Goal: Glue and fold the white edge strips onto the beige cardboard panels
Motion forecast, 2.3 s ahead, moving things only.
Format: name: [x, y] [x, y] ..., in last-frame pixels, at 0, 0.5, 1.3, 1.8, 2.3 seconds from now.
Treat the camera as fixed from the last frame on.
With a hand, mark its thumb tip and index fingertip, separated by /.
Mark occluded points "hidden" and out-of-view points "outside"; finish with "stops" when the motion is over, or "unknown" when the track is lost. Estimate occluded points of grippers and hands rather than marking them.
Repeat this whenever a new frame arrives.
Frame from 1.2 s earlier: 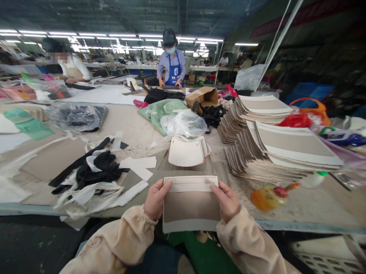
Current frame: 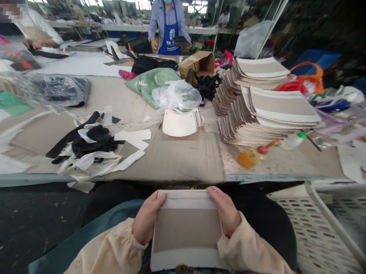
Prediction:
beige cardboard panel with white edges: [188, 229] [189, 253] [186, 257] [187, 250] [187, 250]
left hand: [168, 193]/[172, 192] [168, 205]/[171, 209] [166, 212]/[170, 214] [164, 213]/[169, 208] [164, 212]/[169, 211]
right hand: [210, 190]/[207, 196] [215, 210]/[212, 216] [213, 215]/[209, 220] [210, 214]/[208, 206] [209, 212]/[208, 207]

